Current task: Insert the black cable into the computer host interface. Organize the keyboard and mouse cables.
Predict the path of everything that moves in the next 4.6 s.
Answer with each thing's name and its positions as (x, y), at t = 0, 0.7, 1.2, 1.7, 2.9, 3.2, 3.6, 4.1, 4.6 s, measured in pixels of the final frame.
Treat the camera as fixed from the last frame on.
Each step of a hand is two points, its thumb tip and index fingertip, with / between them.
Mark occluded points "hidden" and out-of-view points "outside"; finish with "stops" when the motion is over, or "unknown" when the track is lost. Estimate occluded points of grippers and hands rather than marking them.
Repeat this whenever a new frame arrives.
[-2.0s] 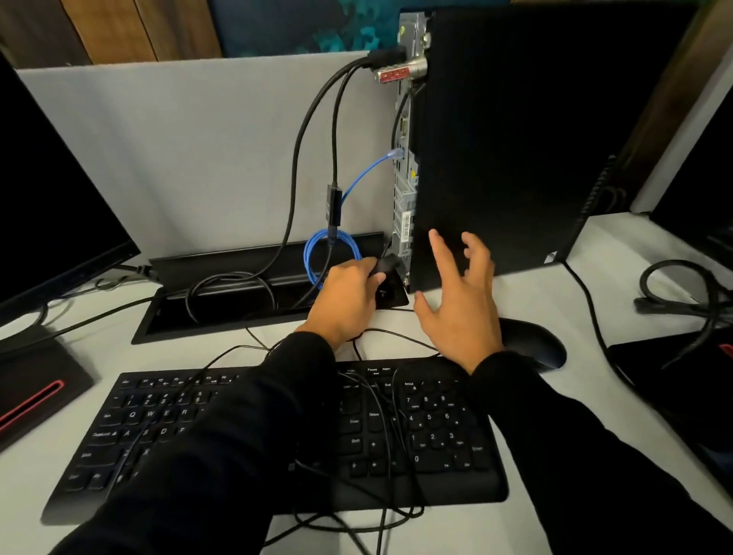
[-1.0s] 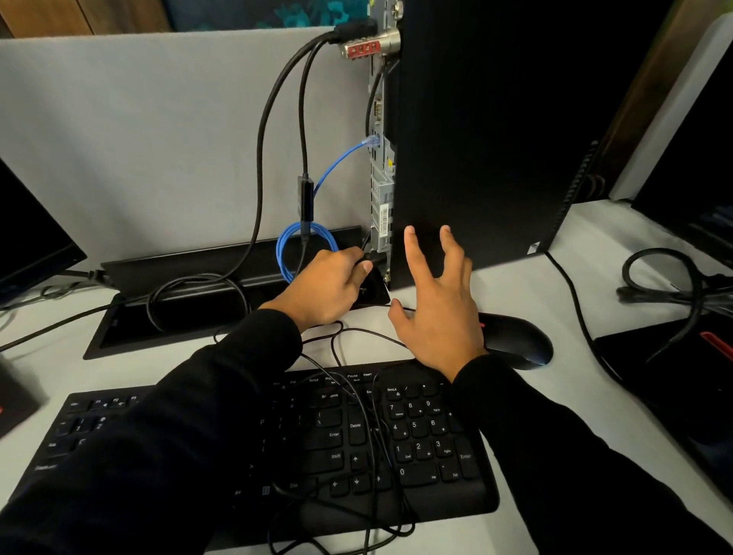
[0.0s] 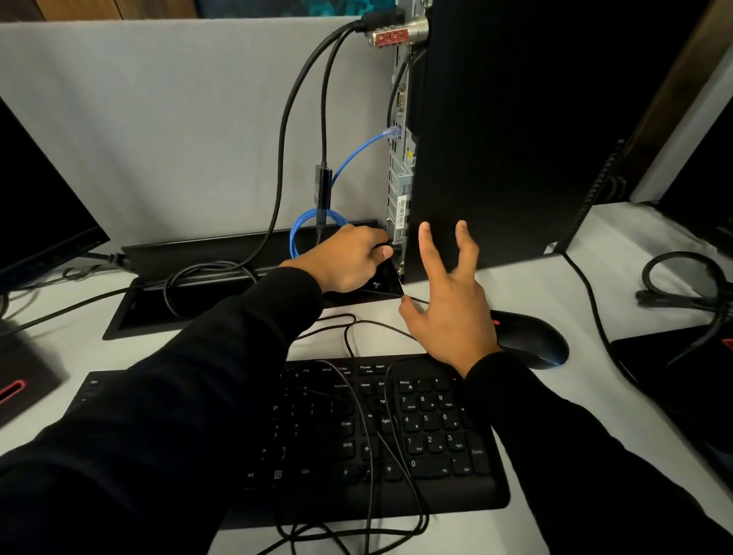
black mouse USB cable: (387, 327) (387, 327) (387, 327) (387, 327) (387, 327) (444, 314) (533, 281) (632, 266) (421, 342)
black keyboard USB cable: (371, 452) (371, 452) (371, 452) (371, 452) (241, 307) (195, 341) (226, 294) (237, 308) (228, 302)
left hand: (389, 248)/(382, 263) (395, 248)/(389, 261) (395, 248)/(381, 257) (392, 248)/(388, 255) (180, 287)/(191, 305) (98, 318)/(107, 319) (184, 301)/(185, 281) (218, 301)/(225, 288) (209, 301)/(190, 274)
right hand: (405, 299)/(426, 224) (458, 72)/outside (421, 26)/outside (414, 27)/outside (405, 385)/(412, 309) (442, 327)/(453, 340) (516, 272)/(521, 292) (634, 283)/(626, 295) (393, 367)/(400, 297)

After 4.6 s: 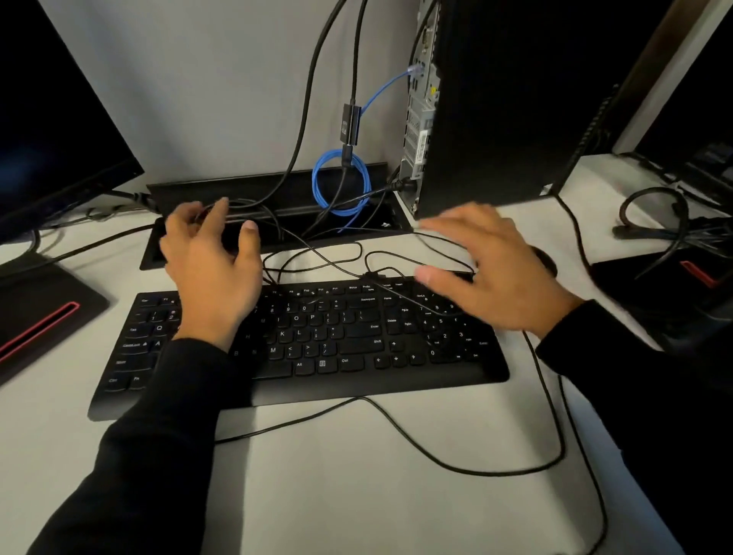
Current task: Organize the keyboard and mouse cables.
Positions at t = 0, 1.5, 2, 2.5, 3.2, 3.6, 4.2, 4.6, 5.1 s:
black mouse with red wheel: (544, 262) (544, 262) (544, 262) (544, 262) (544, 262) (445, 250) (438, 241) stops
black mouse USB cable: (441, 252) (561, 201) (560, 308) (398, 92) outside (477, 52) (422, 86) (464, 139) (412, 109)
black keyboard USB cable: (269, 223) (229, 229) (302, 151) (297, 208) (310, 201) (313, 135) outside outside (279, 82)
left hand: (249, 225)/(227, 203) (181, 215)/(192, 233) (285, 150)/(313, 155) (327, 148)/(318, 150) (297, 197)/(303, 221) (301, 133)/(319, 171) (263, 8)/(291, 51) outside (256, 95)/(269, 125)
right hand: (420, 269)/(421, 219) (562, 209)/(556, 201) (482, 165)/(546, 102) (414, 61)/(415, 95) outside (509, 41)/(488, 53) (433, 70)/(423, 82) (474, 120)/(477, 131) (421, 93)/(415, 111)

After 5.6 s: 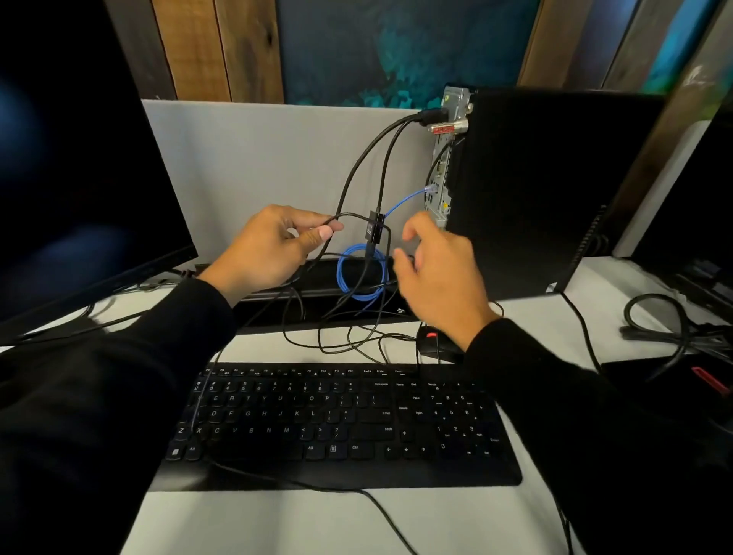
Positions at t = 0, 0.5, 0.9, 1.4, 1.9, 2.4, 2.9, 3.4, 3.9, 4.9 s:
black mouse with red wheel: (438, 342) (438, 342) (438, 342) (460, 334) (461, 333) (469, 336) (476, 330) (476, 330) (476, 330) (506, 316)
black mouse USB cable: (389, 269) (375, 328) (398, 308) (507, 313) (527, 270) (550, 255) (609, 282) (543, 280) (513, 378) (524, 391)
black keyboard USB cable: (349, 215) (356, 197) (224, 196) (275, 290) (429, 336) (387, 271) (187, 306) (363, 329) (315, 355) (295, 323)
left hand: (330, 227)/(344, 223) (343, 211)/(354, 213) (198, 211)/(211, 220) (245, 293)/(236, 289) (430, 308)/(439, 270) (365, 252)/(366, 265) (161, 328)/(144, 324) (370, 322)/(373, 311) (296, 335)/(293, 322) (258, 313)/(262, 346)
right hand: (397, 248)/(401, 242) (262, 384)/(275, 316) (405, 284)/(408, 334) (526, 302)/(507, 294) (525, 276)/(507, 267) (567, 266)/(567, 267) (626, 308)/(621, 302) (556, 291)/(551, 294) (508, 317)/(548, 272) (500, 342)/(486, 321)

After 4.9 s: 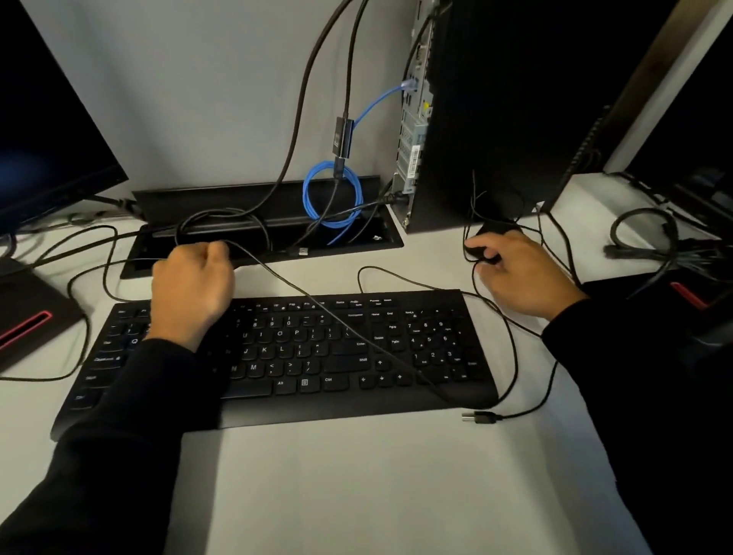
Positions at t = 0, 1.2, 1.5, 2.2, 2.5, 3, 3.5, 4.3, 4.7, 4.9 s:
black mouse with red wheel: (490, 238) (458, 252) (396, 267) (366, 292) (380, 322) (513, 350) (479, 297) (489, 319) (475, 317) (486, 328)
black mouse USB cable: (504, 315) (494, 182) (501, 163) (368, 203) (420, 182) (491, 144) (438, 138) (459, 185) (429, 207) (435, 210)
black keyboard USB cable: (246, 252) (220, 234) stops
left hand: (211, 245)/(221, 281) (459, 187)/(458, 199) (433, 200)/(466, 202) (379, 180)/(408, 159) (484, 175)/(471, 134) (502, 110)/(509, 89) (428, 114)/(437, 103) (490, 165)/(509, 150) (448, 190)/(443, 175) (445, 206)/(448, 190)
right hand: (482, 266)/(468, 244) (519, 188)/(513, 197) (529, 161)/(519, 180) (428, 232)/(407, 235) (483, 193)/(462, 223) (473, 210)/(443, 207) (480, 161)/(455, 157) (474, 203)/(464, 231) (459, 253)/(476, 274) (468, 237)/(483, 253)

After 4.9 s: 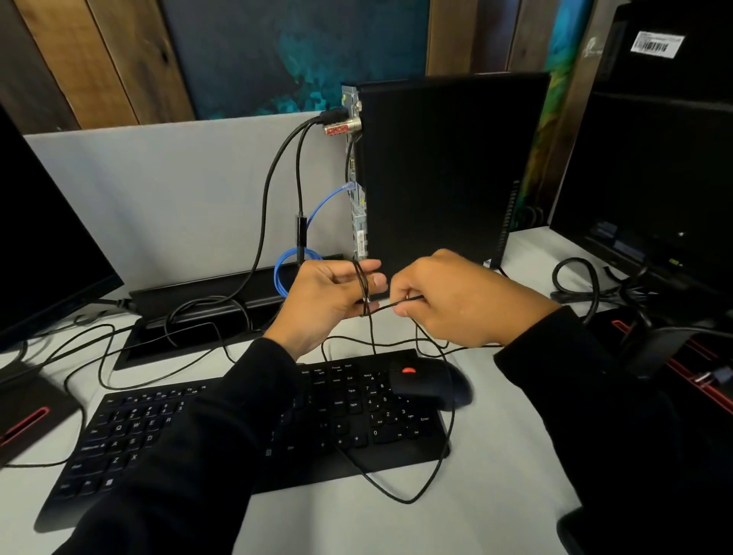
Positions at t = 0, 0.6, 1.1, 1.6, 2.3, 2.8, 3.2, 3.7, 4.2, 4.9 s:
black mouse with red wheel: (429, 382) (435, 389) (422, 382) (467, 402) (444, 413) (437, 392) (452, 402) (435, 398) (471, 416) (462, 423)
black mouse USB cable: (365, 286) (381, 305) (351, 265) (386, 302) (366, 305) (350, 297) (361, 283) (385, 301) (391, 314) (367, 306)
left hand: (378, 281)/(380, 267) (404, 301)/(426, 292) (364, 257)/(364, 243) (388, 277)/(409, 294) (344, 278)/(347, 301) (329, 281)/(353, 268) (363, 287)/(363, 257) (376, 299)/(395, 318) (373, 312)/(391, 295) (368, 303)/(385, 294)
right hand: (395, 305)/(407, 317) (408, 279)/(386, 276) (390, 322)/(398, 326) (399, 292)/(396, 284) (435, 272)/(438, 291) (391, 323)/(412, 341) (379, 334)/(386, 345) (376, 310)/(402, 303) (401, 292)/(400, 307) (373, 320)/(381, 315)

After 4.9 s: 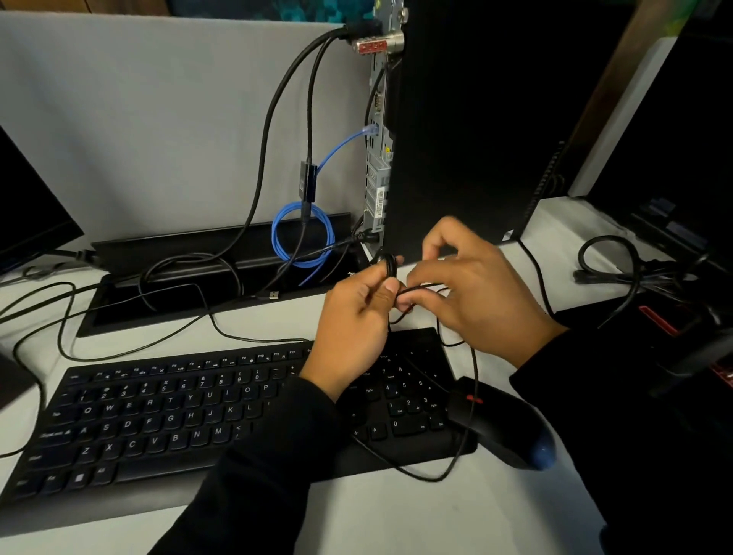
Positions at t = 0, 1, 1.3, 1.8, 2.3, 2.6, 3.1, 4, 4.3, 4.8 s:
black mouse with red wheel: (500, 422) (466, 408) (454, 394) (491, 420) (482, 423) (493, 431) (517, 444) (481, 420) (461, 406) (475, 409)
black mouse USB cable: (392, 280) (358, 276) (348, 279) (389, 293) (397, 293) (412, 298) (430, 301) (377, 305) (353, 300) (368, 292)
left hand: (392, 277)/(412, 267) (328, 261)/(344, 275) (316, 261)/(335, 275) (363, 268)/(377, 291) (375, 268)/(391, 287) (389, 274)/(410, 295) (397, 279)/(417, 299) (347, 269)/(347, 297) (335, 269)/(333, 290) (331, 265)/(347, 286)
right hand: (400, 298)/(408, 293) (525, 262)/(516, 239) (533, 223)/(533, 266) (432, 256)/(424, 256) (393, 286)/(397, 272) (403, 294)/(395, 306) (419, 285)/(410, 287) (550, 269)/(535, 274) (573, 262)/(553, 253) (465, 257)/(511, 220)

